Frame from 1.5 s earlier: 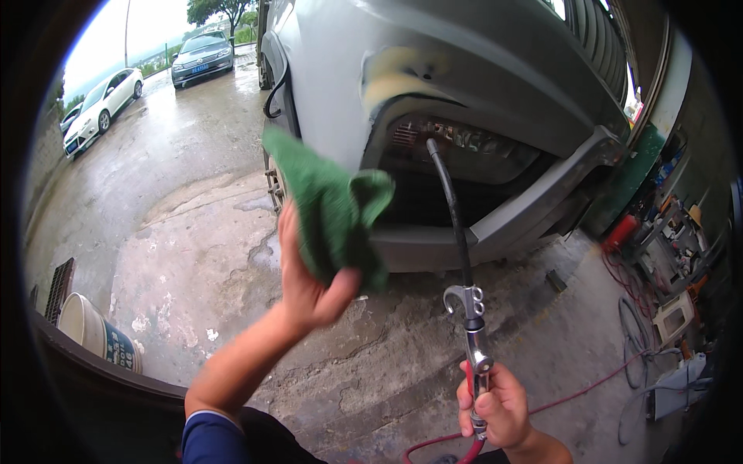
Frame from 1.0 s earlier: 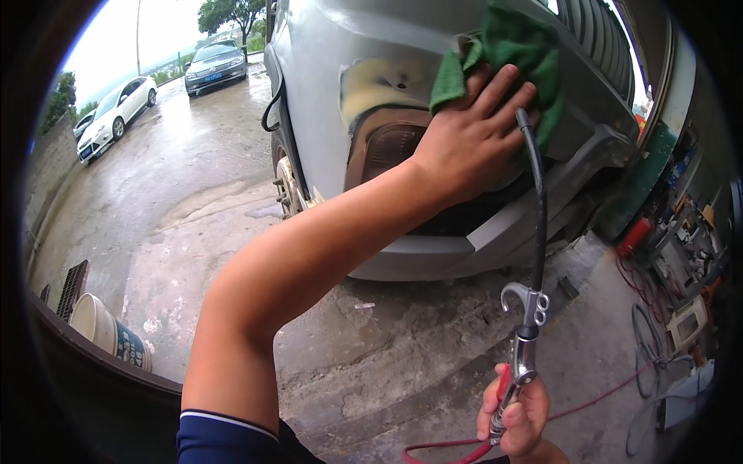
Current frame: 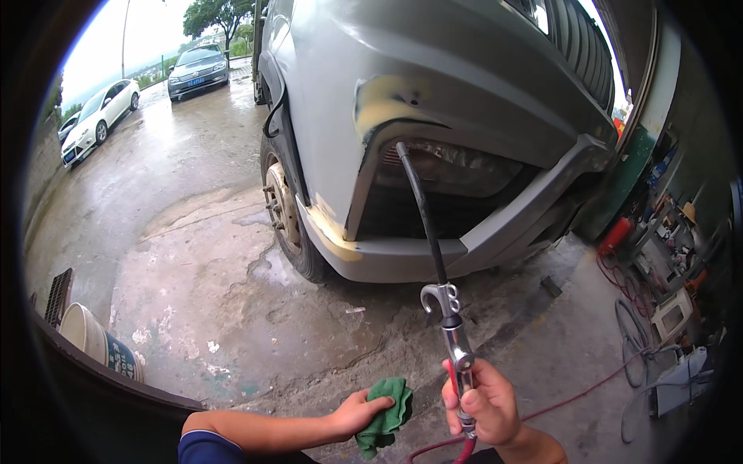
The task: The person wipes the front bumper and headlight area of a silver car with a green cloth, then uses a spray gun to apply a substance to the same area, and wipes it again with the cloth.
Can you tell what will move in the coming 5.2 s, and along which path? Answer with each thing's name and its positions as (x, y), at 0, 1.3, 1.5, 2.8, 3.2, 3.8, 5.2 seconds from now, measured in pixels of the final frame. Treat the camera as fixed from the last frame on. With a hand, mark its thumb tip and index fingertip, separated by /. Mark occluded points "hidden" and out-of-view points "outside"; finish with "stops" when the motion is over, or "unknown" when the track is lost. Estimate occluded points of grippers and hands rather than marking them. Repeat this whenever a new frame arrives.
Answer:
green cloth: (384, 414) (374, 389) (373, 389) (379, 393) (379, 392) stops
long-nozzle air spray gun with red hose: hidden (480, 262) (461, 260) (401, 251) (393, 289) (378, 312) (390, 349)
left hand: (391, 398)/(395, 399) (375, 373)/(381, 374) (374, 372)/(379, 373) (380, 375)/(387, 377) (380, 375)/(387, 376) stops

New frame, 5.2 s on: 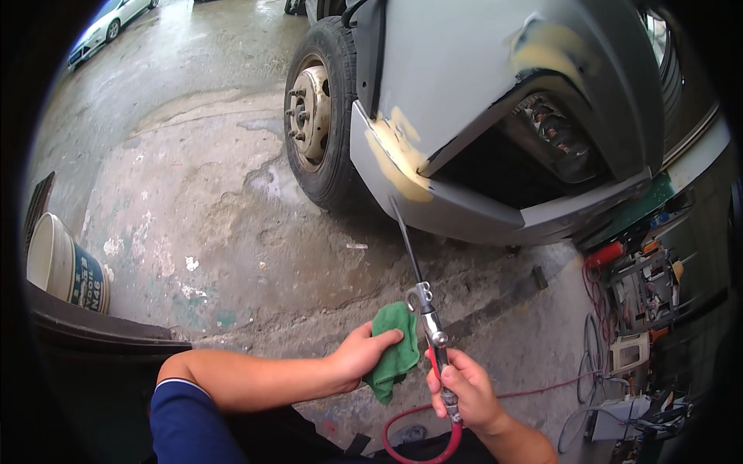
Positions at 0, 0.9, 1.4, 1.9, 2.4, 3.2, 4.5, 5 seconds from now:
long-nozzle air spray gun with red hose: (427, 311) (447, 311) (448, 299) (441, 267) (447, 266) (414, 239) (405, 255) (394, 230)
right hand: (443, 370)/(428, 355) (456, 377)/(441, 356) (455, 369)/(441, 347) (449, 342)/(432, 321) (448, 343)/(434, 319) (431, 301)/(414, 291) (423, 317)/(406, 308) (409, 287)/(396, 279)

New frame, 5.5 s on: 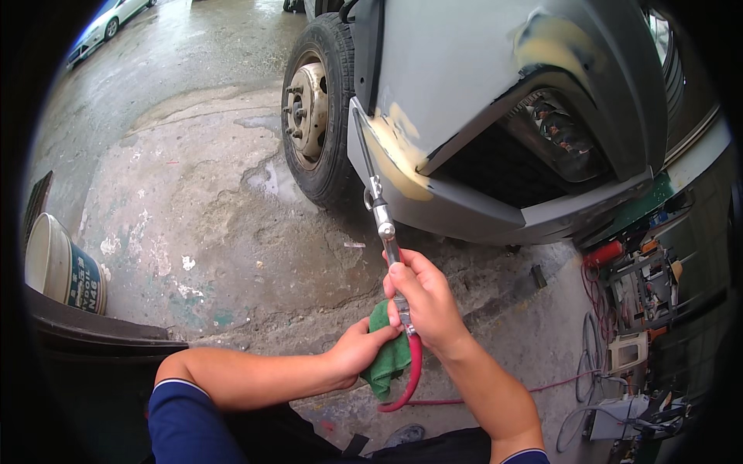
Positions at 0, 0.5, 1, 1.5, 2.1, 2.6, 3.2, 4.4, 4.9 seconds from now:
long-nozzle air spray gun with red hose: (382, 215) (380, 215) (422, 283) (446, 320) (455, 327) (454, 325) (450, 321) (438, 331) (422, 321)
right hand: (395, 265)/(385, 257) (392, 266)/(382, 259) (438, 348)/(421, 331) (461, 384)/(441, 363) (470, 390)/(447, 368) (468, 388)/(447, 368) (464, 385)/(443, 365) (451, 392)/(433, 371) (434, 383)/(421, 361)

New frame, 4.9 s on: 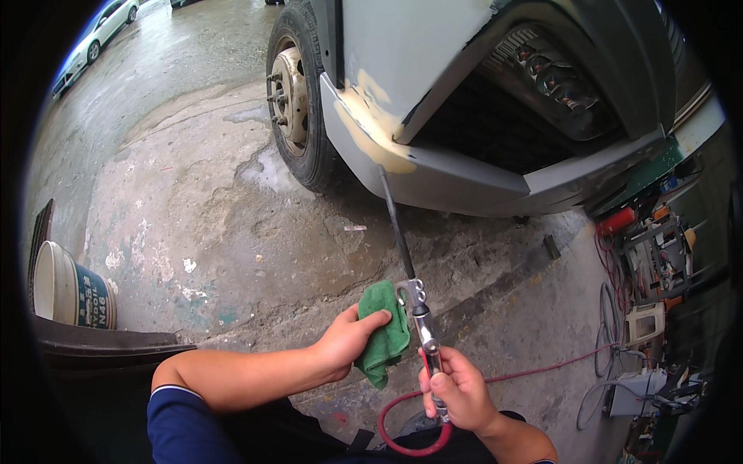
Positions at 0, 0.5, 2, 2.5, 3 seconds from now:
long-nozzle air spray gun with red hose: (419, 309) (406, 292) (417, 331) (408, 331) (409, 332)
right hand: (434, 377)/(421, 352) (422, 362)/(411, 336) (422, 399)/(415, 376) (417, 396)/(410, 375) (417, 394)/(409, 374)

